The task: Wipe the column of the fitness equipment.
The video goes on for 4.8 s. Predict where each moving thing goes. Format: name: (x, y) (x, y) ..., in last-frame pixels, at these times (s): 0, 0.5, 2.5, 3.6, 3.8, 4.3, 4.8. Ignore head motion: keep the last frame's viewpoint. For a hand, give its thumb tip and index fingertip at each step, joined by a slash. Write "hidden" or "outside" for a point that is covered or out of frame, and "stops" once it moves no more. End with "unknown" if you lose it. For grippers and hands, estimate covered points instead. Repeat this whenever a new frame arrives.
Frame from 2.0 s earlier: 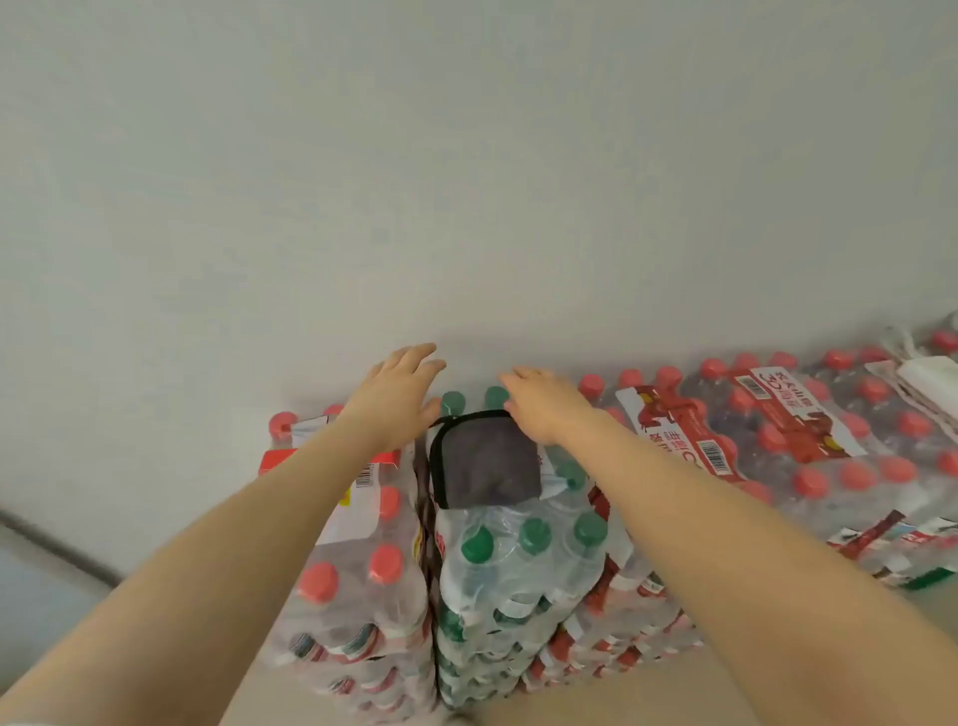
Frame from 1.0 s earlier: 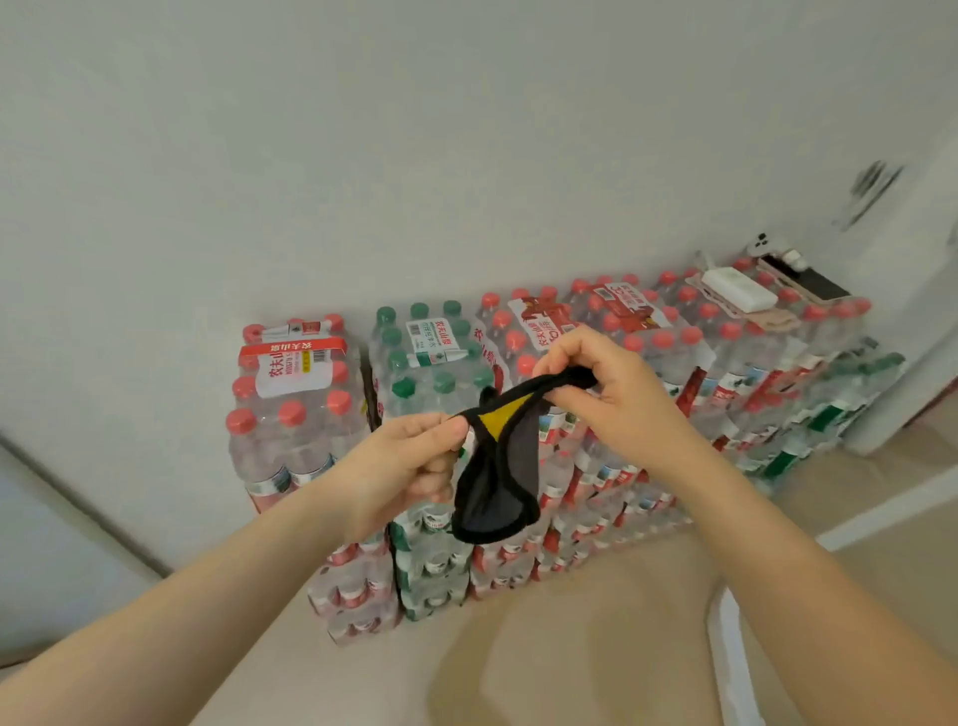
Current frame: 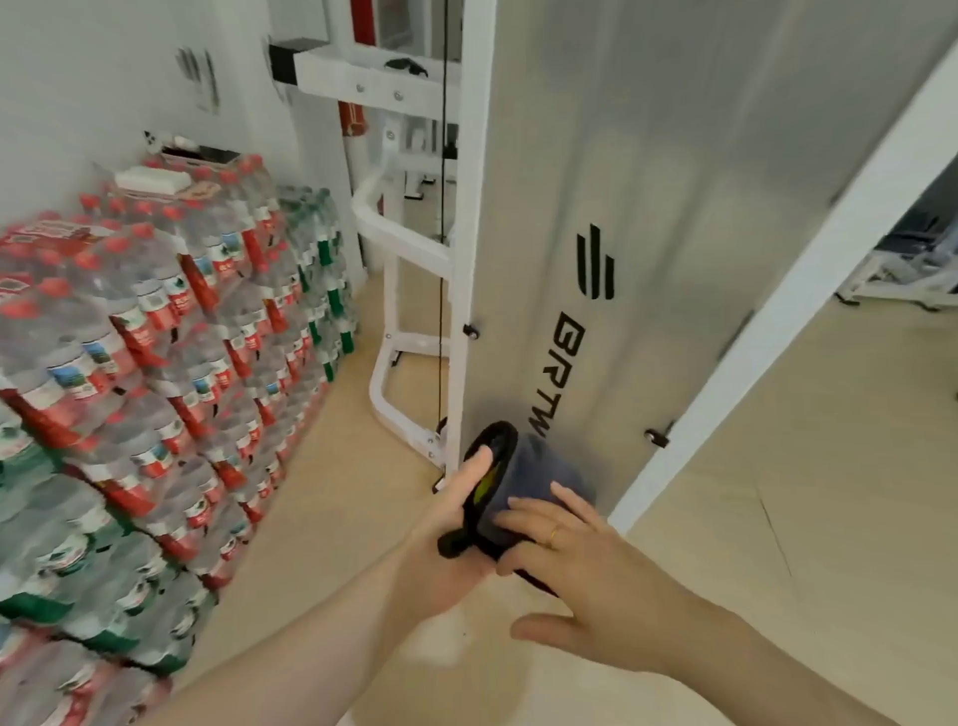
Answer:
gray rag with black trim: (516, 486) (785, 466) (600, 553) (621, 521) (605, 543) (623, 520) (632, 511)
left hand: (491, 445)/(536, 458) (808, 443)/(819, 434) (604, 554)/(593, 556) (612, 553)/(592, 554) (619, 548)/(600, 542) (617, 545)/(610, 543) (619, 546)/(612, 543)
right hand: (505, 621)/(494, 580) (887, 443)/(801, 435) (604, 558)/(592, 540) (625, 532)/(615, 505) (612, 546)/(601, 529) (629, 528)/(617, 504) (636, 519)/(626, 493)

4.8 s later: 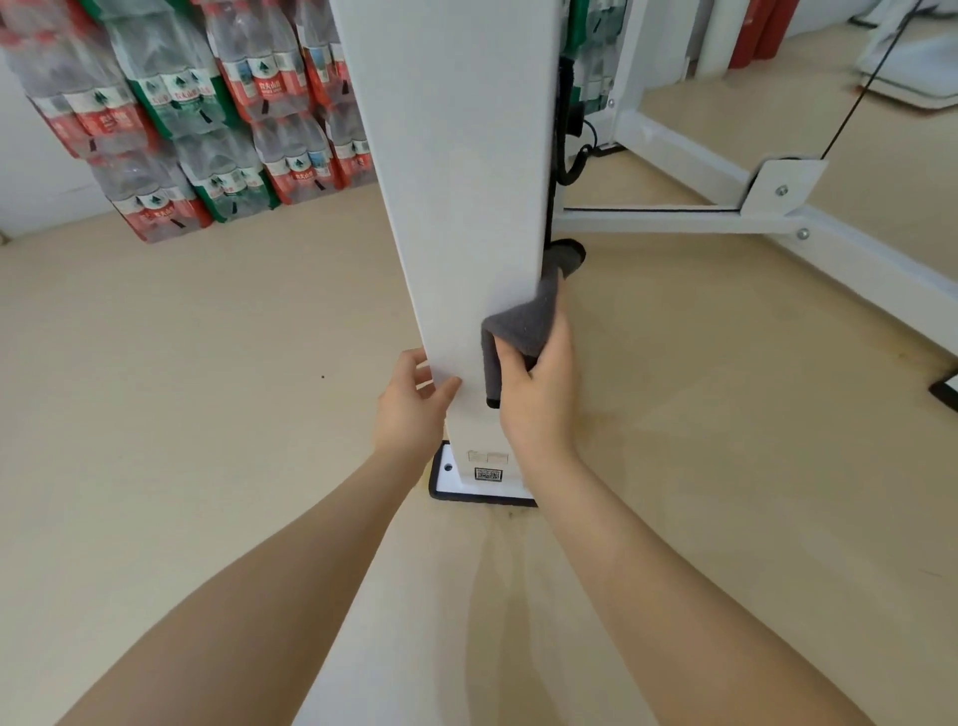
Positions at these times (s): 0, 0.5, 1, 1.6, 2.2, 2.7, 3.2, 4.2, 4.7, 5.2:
gray rag with black trim: (524, 322) (520, 321) (513, 270) (511, 211) (439, 209) (445, 318) (461, 428) (445, 314) (423, 245) (418, 124)
left hand: (451, 375)/(442, 355) (449, 357)/(442, 349) (408, 177)/(388, 104) (404, 202)/(390, 135) (303, 304)/(323, 280) (358, 451)/(377, 425) (403, 466)/(419, 441) (452, 424)/(450, 389) (350, 282)/(339, 216) (396, 242)/(410, 179)
right hand: (499, 327)/(547, 275) (502, 321)/(545, 280) (491, 248)/(546, 214) (492, 216)/(586, 138) (418, 307)/(438, 226) (447, 346)/(447, 328) (459, 453)/(470, 432) (450, 340)/(420, 314) (426, 270)/(424, 240) (422, 171)/(352, 113)

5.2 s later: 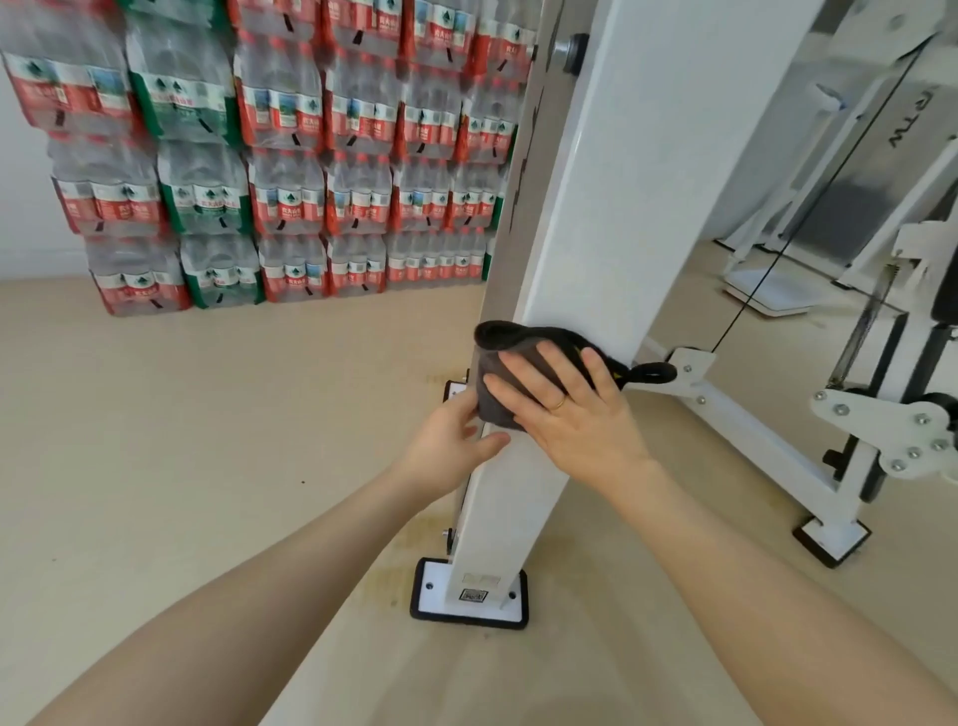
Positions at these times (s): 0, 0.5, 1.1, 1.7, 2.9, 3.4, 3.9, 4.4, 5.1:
gray rag with black trim: (531, 367) (605, 257) (680, 59) outside hidden hidden hidden hidden outside
left hand: (502, 433)/(512, 391) (558, 295)/(548, 219) (597, 129)/(603, 63) (568, 7)/outside unknown
right hand: (523, 388)/(495, 356) (568, 298)/(583, 228) (603, 109)/outside (709, 11)/outside unknown

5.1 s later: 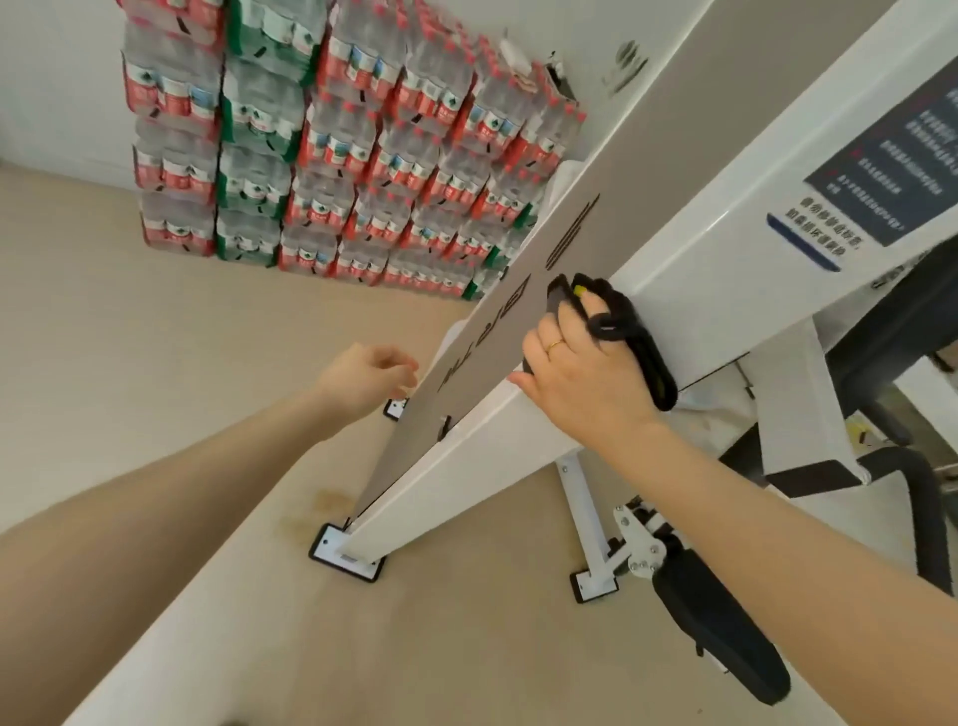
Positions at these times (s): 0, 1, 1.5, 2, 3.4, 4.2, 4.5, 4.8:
gray rag with black trim: (599, 326) (776, 154) outside outside outside hidden outside hidden
left hand: (406, 372)/(419, 375) (592, 323)/(610, 265) (757, 186)/(849, 84) outside outside outside outside unknown
right hand: (521, 362)/(559, 340) (681, 222)/(754, 125) (903, 5)/outside outside unknown

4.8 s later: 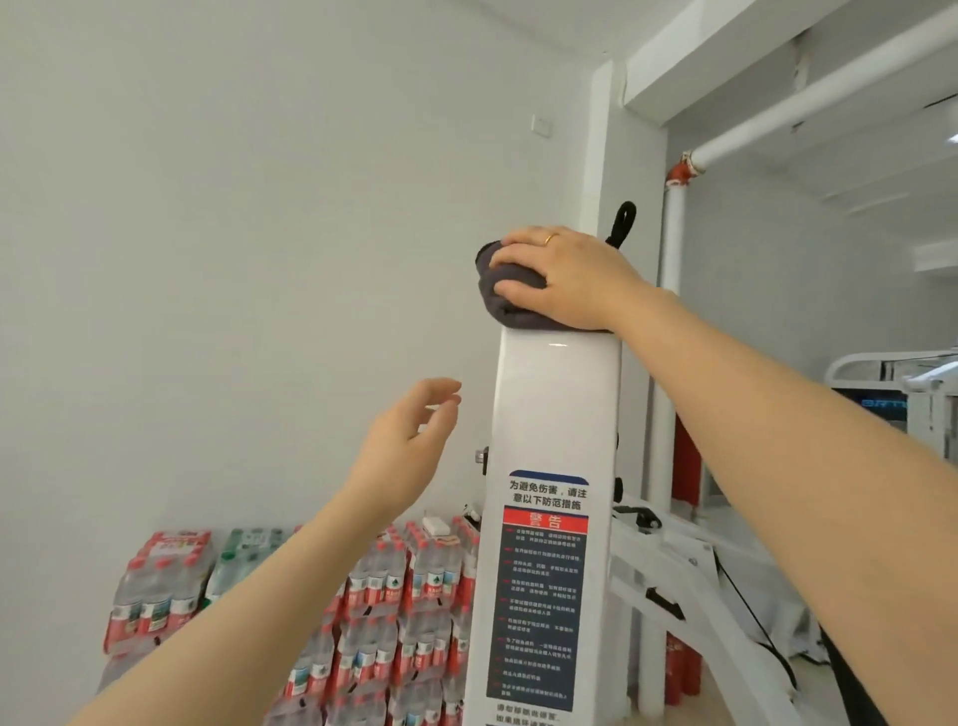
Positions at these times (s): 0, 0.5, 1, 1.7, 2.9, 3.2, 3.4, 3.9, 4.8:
gray rag with black trim: (527, 284) (537, 281) (552, 246) (599, 260) outside outside outside outside outside
left hand: (450, 400)/(466, 380) (534, 371)/(519, 296) (548, 322)/(520, 266) (536, 315)/(504, 257) (515, 704)/(438, 617) outside outside outside outside
right hand: (493, 280)/(485, 261) (505, 268)/(491, 253) (530, 234)/(523, 242) (613, 277)/(589, 238) outside/(557, 668) outside outside outside outside/(597, 723)

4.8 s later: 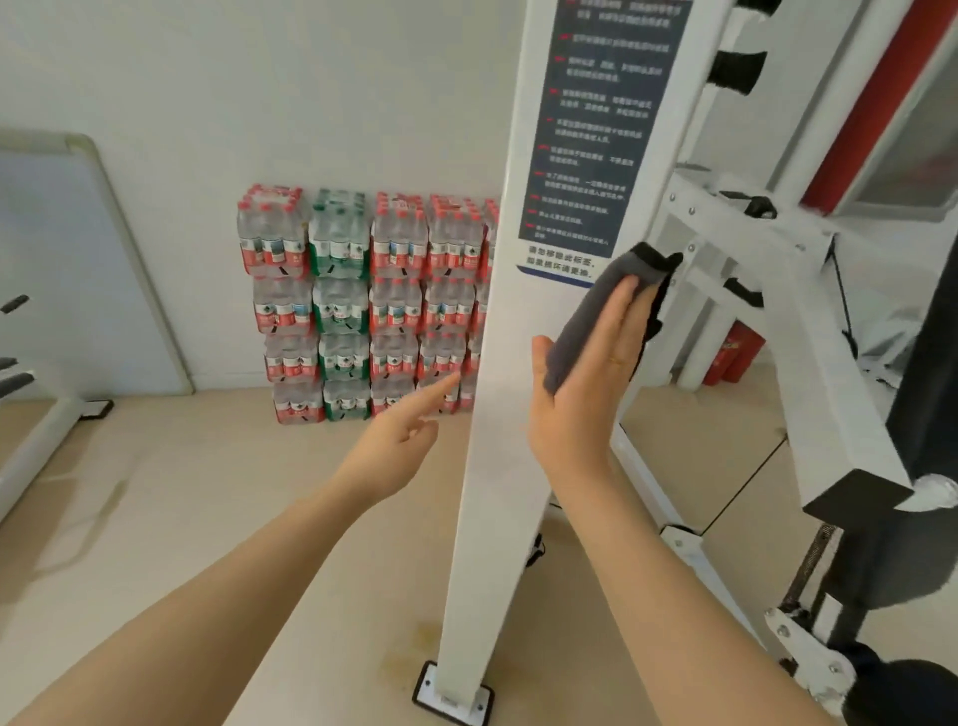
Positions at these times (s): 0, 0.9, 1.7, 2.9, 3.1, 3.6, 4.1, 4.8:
gray rag with black trim: (602, 314) (490, 364) outside outside outside outside outside outside
left hand: (427, 421)/(459, 369) (357, 316)/(388, 285) (516, 7)/outside outside outside outside outside outside
right hand: (534, 320)/(630, 274) (441, 384)/(482, 366) outside outside outside outside outside outside

